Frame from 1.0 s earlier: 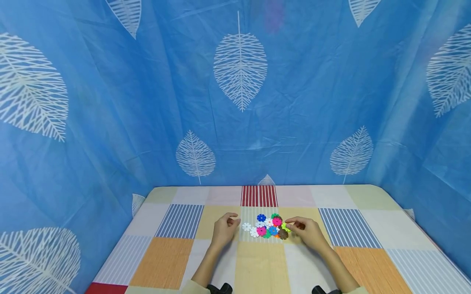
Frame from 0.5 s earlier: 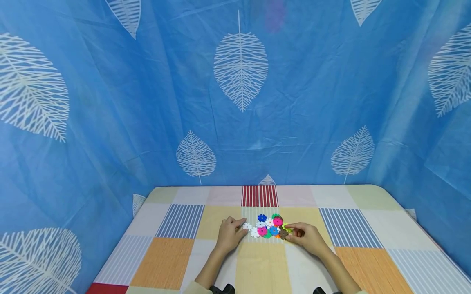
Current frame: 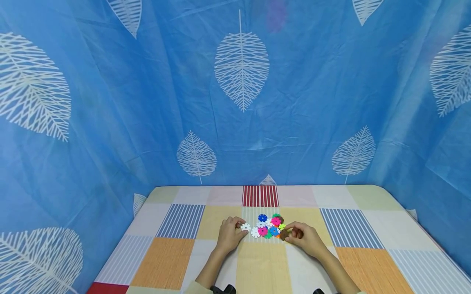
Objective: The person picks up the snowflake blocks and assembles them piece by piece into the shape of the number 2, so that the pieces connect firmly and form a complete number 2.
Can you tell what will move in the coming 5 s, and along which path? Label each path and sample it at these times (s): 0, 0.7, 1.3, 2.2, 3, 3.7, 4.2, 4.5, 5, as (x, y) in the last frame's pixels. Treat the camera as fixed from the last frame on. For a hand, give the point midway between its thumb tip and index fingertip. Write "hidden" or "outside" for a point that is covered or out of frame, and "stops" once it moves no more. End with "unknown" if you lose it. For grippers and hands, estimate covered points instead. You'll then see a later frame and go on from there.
white snowflake block: (246, 227) (260, 229) (265, 233) (261, 231) (260, 233) (260, 233) (259, 235) (256, 236) (255, 237)
brown snowflake block: (284, 234) (275, 231) (270, 234) (268, 232) (267, 231) (266, 232) (265, 236) (262, 235) (261, 233)
yellow snowflake block: (283, 227) hidden hidden (282, 228) (284, 228) (275, 232) (272, 235) (269, 233) (267, 228)
left hand: (248, 228) (260, 227) (265, 232) (264, 231) (262, 232) (263, 233) stops
right hand: (287, 236) (278, 232) (274, 237) (284, 225) (286, 227) (278, 231) (276, 234) (272, 231) (284, 221)

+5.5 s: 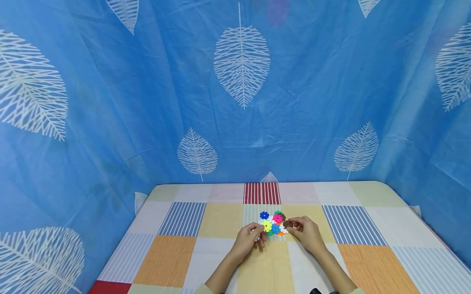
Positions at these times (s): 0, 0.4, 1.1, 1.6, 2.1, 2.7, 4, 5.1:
brown snowflake block: (288, 224) (282, 224) (273, 228) (271, 230) (268, 226) stops
right hand: (290, 227) (285, 225) (277, 231) (275, 234) (279, 219) (279, 218) (281, 225) (277, 226)

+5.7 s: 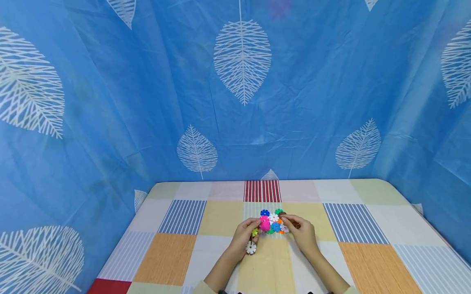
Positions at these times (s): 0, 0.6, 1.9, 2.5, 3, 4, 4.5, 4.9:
white snowflake block: (285, 229) (286, 226) (273, 226) (273, 226) (263, 223) stops
right hand: (284, 220) (287, 226) (278, 231) (276, 229) (278, 213) (278, 220) (277, 223) (276, 226)

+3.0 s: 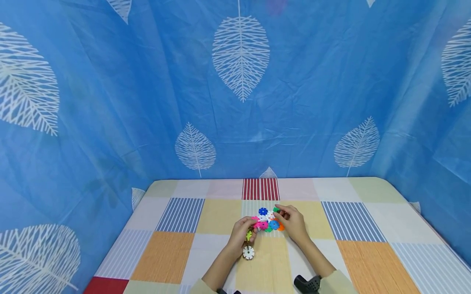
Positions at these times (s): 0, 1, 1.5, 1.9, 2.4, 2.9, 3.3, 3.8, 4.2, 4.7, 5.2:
white snowflake block: (272, 215) (273, 220) (271, 221) (270, 223) (269, 219) (274, 216) (280, 222) (280, 224) (280, 224) hidden hidden
brown snowflake block: (281, 212) (281, 212) (281, 212) (281, 212) (281, 212) (281, 212) (281, 212) (281, 212) (283, 214) (274, 220) (271, 221)
right hand: (276, 211) (276, 218) (275, 221) (274, 223) (274, 216) (278, 215) (284, 218) (288, 210) (286, 215) (278, 218) (276, 220)

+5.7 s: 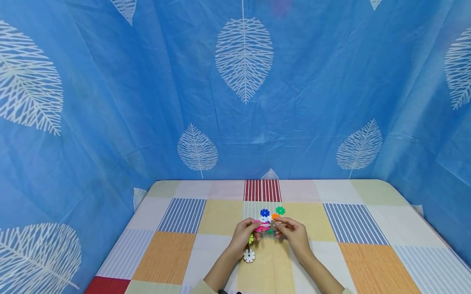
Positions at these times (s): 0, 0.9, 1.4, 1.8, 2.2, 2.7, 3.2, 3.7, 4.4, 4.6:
white snowflake block: (249, 256) (253, 256) (261, 264) (261, 263) (261, 263) stops
brown snowflake block: (249, 248) (251, 248) (255, 257) (255, 256) (255, 257) (255, 256) (255, 258) stops
yellow snowflake block: (251, 239) (250, 239) (249, 249) (248, 249) (248, 249) (248, 249) (248, 250) (246, 251) stops
pink snowflake block: (258, 226) (256, 225) (251, 233) (250, 233) (251, 234) (250, 234) (250, 235) stops
white snowflake block: (264, 225) (262, 222) (254, 225) (253, 226) (254, 226) (252, 226) stops
brown snowflake block: (272, 224) (269, 218) (259, 220) (259, 220) (259, 221) (258, 220) (258, 221) (258, 222) stops
right hand: (277, 223) (274, 218) (266, 217) (265, 217) (266, 220) (273, 219) (271, 224) (270, 226) stops

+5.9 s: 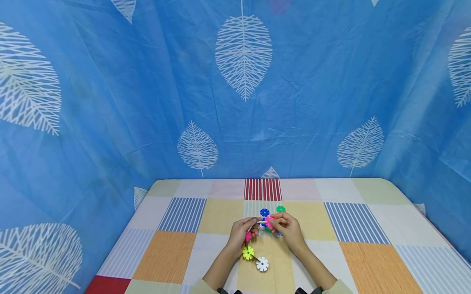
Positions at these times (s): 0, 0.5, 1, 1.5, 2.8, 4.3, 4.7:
pink snowflake block: (269, 222) (264, 214) (260, 215) (261, 215) (262, 219) stops
dark blue snowflake block: (263, 225) (263, 225) (266, 220) (269, 212) (269, 217) stops

